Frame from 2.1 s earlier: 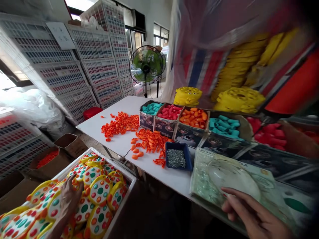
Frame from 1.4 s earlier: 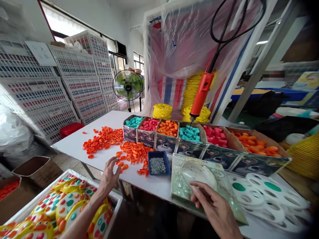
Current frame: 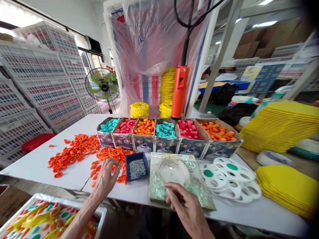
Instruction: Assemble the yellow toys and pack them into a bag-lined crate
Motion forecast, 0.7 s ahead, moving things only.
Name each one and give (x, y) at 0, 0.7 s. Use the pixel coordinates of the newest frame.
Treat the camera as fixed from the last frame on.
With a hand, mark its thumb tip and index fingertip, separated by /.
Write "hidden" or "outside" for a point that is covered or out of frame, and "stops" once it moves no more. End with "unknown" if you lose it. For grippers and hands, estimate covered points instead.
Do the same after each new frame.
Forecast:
left hand: (119, 166)/(120, 168) (138, 163)/(140, 164)

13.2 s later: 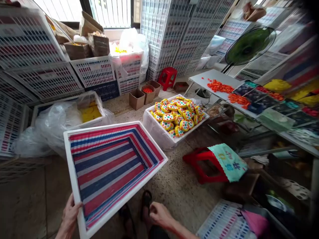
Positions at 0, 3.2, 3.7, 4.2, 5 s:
white crate with striped bag lining: (114, 171) (159, 115) stops
bunch of yellow toys with colored buttons: hidden (192, 107) (192, 107) (194, 110) (200, 116)
left hand: (83, 200)/(79, 189) (188, 121)/(178, 120) (185, 120)/(176, 119) (186, 119)/(178, 118) (192, 118)/(182, 118)
right hand: (153, 217)/(150, 215) (198, 101)/(192, 98) (193, 101)/(190, 102) (197, 110)/(194, 109) (204, 115)/(202, 116)

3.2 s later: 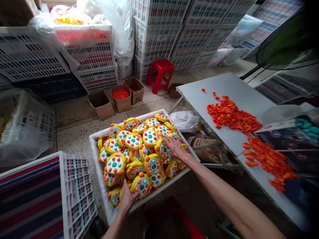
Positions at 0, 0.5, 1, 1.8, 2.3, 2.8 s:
bunch of yellow toys with colored buttons: (139, 181) (139, 180) (140, 181) (138, 195) (129, 195) (118, 195)
bunch of yellow toys with colored buttons: (159, 158) (159, 158) (157, 168) (163, 190) (146, 197) (143, 185)
left hand: (137, 192)/(126, 180) (138, 182)/(126, 172) (139, 183)/(129, 172) (139, 199)/(129, 180) unknown
right hand: (172, 149)/(162, 138) (163, 144)/(157, 143) (163, 170)/(160, 162) (170, 191)/(170, 184) (152, 196)/(155, 189) (145, 188)/(148, 181)

